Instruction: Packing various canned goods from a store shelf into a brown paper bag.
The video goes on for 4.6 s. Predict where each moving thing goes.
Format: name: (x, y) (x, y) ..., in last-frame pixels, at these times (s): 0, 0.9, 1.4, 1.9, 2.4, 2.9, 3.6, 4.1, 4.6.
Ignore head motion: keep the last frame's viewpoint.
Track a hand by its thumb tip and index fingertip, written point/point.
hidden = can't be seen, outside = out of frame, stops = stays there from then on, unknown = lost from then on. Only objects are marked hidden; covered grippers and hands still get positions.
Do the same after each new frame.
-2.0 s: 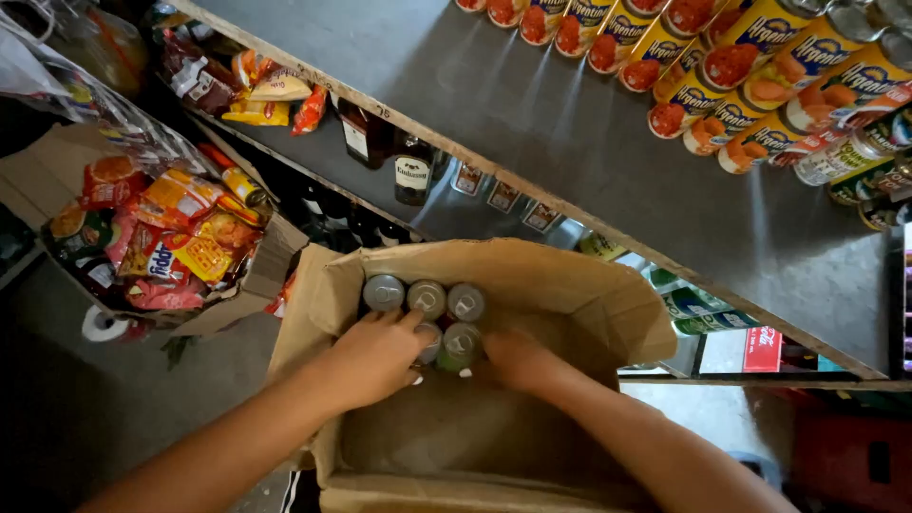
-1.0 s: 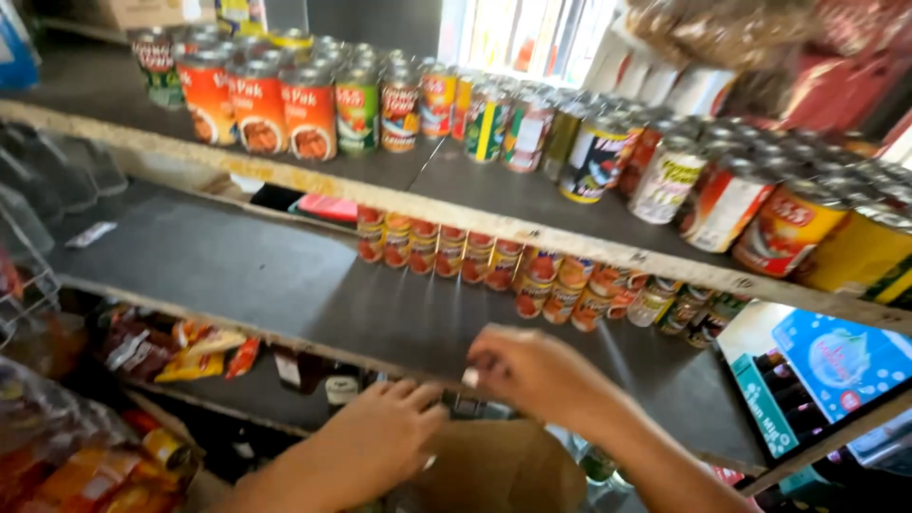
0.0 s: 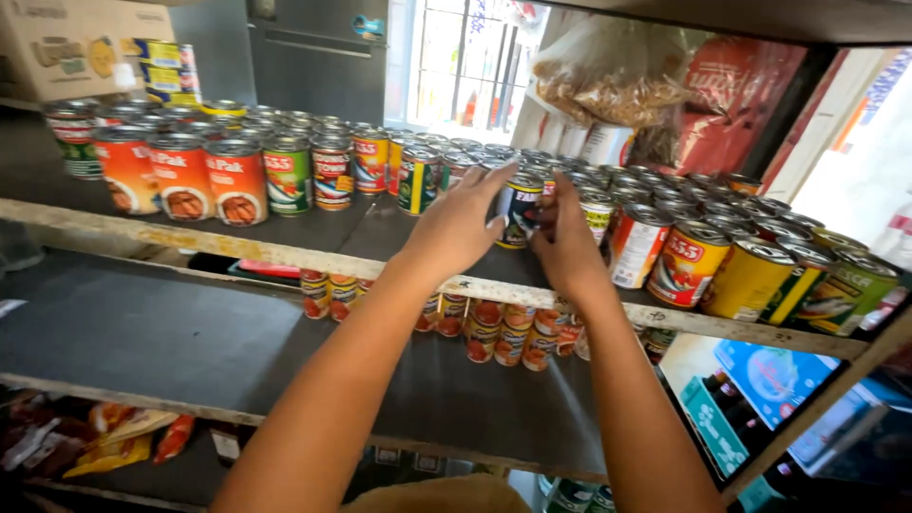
black can with yellow trim: (519, 209) (516, 206) (517, 208) (484, 263) (407, 388) (352, 505) outside outside outside
left hand: (502, 225)/(512, 160) (507, 240)/(493, 173) (491, 232)/(505, 173) (448, 301)/(465, 231) (395, 444)/(386, 358) outside/(334, 456) outside outside outside
right hand: (534, 237)/(555, 175) (514, 240)/(544, 175) (509, 236)/(527, 181) (490, 306)/(501, 233) (424, 425)/(428, 345) outside/(364, 469) outside outside outside

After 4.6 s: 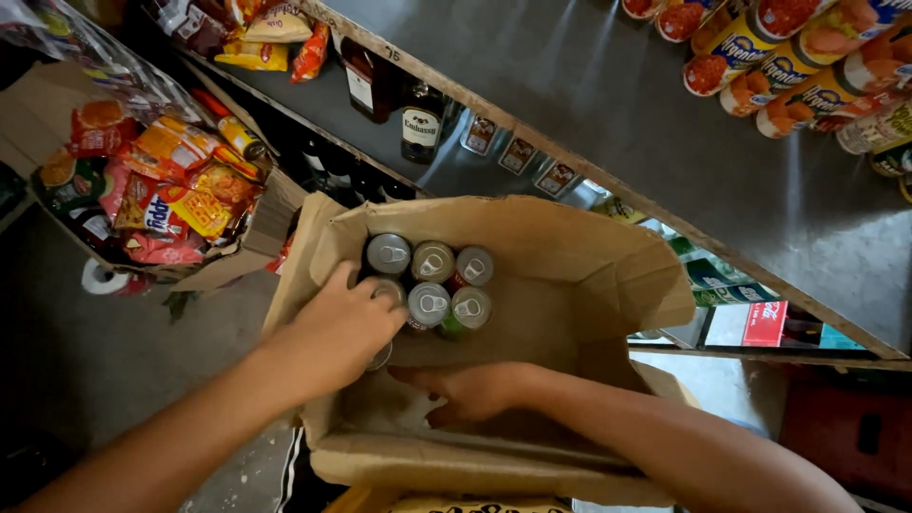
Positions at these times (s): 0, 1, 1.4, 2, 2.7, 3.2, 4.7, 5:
red and green can with silver lid: outside outside outside outside outside outside hidden (673, 115)
left hand: (365, 338)/(390, 319) (410, 310)/(414, 298) (434, 256)/(437, 242) unknown

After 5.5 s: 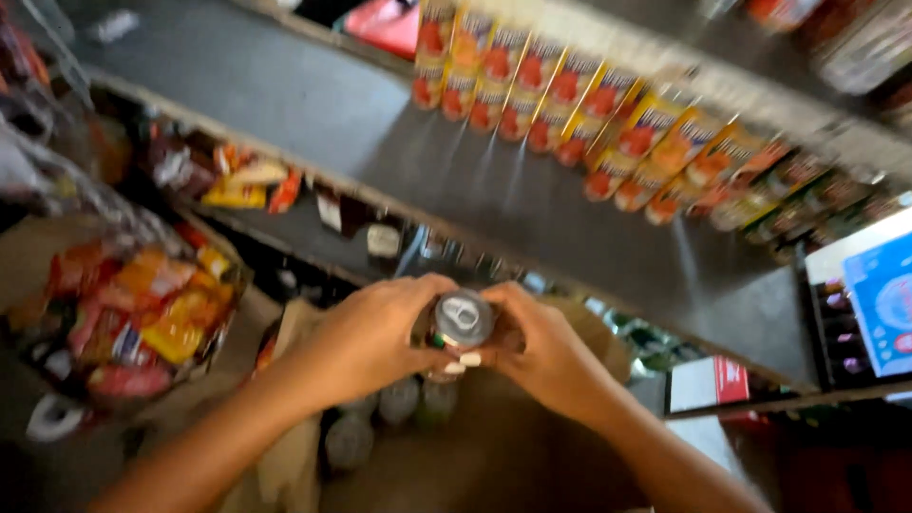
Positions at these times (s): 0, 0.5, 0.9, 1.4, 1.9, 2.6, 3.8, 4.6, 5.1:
red and green can with silver lid: (459, 325) (424, 393) (401, 433) (388, 445) (392, 448) (392, 446) hidden hidden hidden
left hand: (450, 362)/(448, 291) (423, 423)/(424, 366) (390, 458)/(400, 403) (364, 458)/(394, 415) (368, 472)/(405, 432) (370, 470)/(397, 430) outside outside outside
right hand: (471, 356)/(476, 311) (434, 418)/(442, 378) (430, 467)/(428, 436) (416, 508)/(413, 481) (425, 497)/(417, 482) (431, 488)/(426, 469) outside outside outside

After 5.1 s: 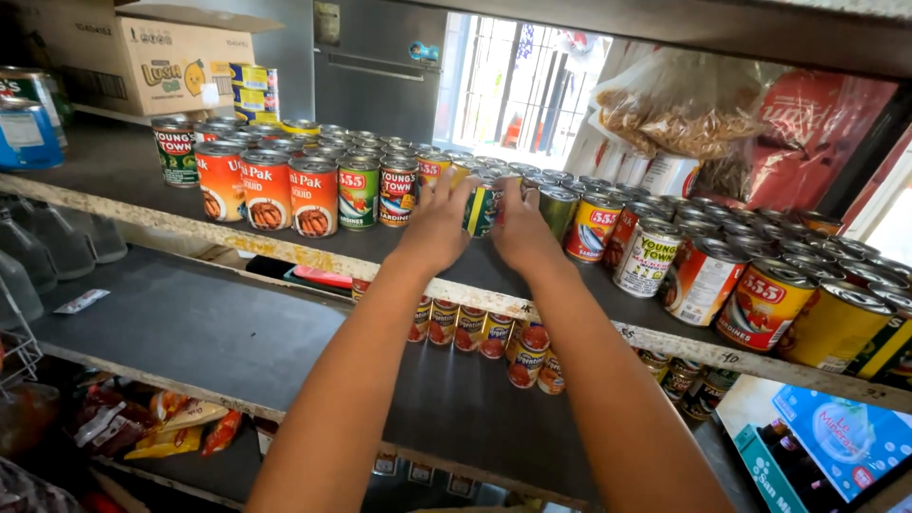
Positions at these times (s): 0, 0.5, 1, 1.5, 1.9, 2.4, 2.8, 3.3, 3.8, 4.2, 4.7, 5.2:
green can with yellow stripe: (479, 208) (477, 205) (480, 204) (489, 199) (495, 208) (433, 361) (418, 467) outside outside outside outside outside
left hand: (465, 239)/(474, 180) (470, 229)/(465, 185) (473, 238)/(455, 184) (481, 229)/(471, 180) (478, 239)/(474, 171) (438, 392)/(413, 308) outside/(405, 430) outside/(409, 505) outside outside outside outside
right hand: (497, 227)/(500, 182) (480, 223)/(492, 190) (474, 227)/(491, 183) (488, 224)/(507, 182) (490, 239)/(520, 178) (442, 398)/(467, 316) outside/(443, 432) outside/(427, 489) outside outside outside outside

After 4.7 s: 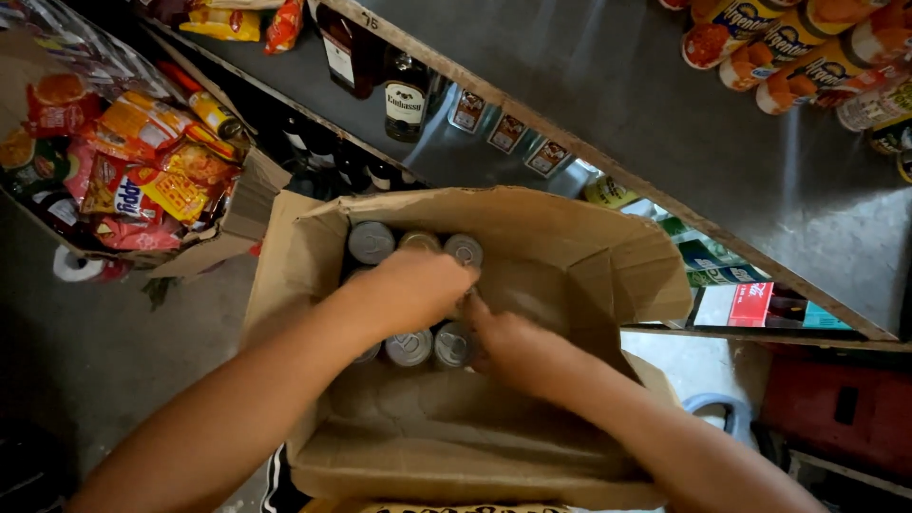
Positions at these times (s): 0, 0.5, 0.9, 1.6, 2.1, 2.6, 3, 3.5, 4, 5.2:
orange Uni-Pak squid can: outside outside outside outside outside outside outside outside outside (411, 384)
left hand: (443, 300)/(455, 290) (435, 270)/(455, 250) (465, 268)/(469, 262) (509, 163)/(520, 145) unknown
right hand: (477, 366)/(480, 314) (497, 421)/(475, 381) (511, 373)/(506, 364) (549, 258)/(527, 204) unknown

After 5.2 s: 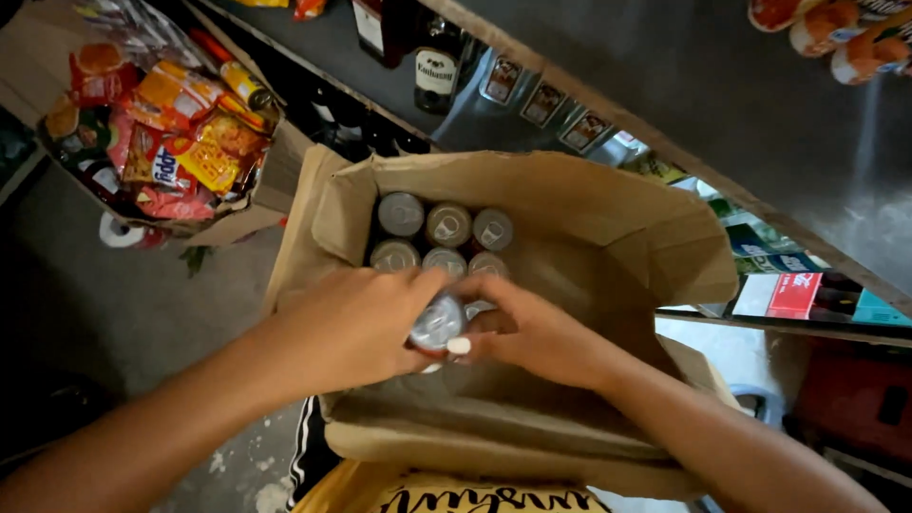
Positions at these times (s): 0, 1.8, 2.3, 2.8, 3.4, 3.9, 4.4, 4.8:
left hand: (432, 359)/(431, 295) (422, 309)/(432, 295) outside unknown

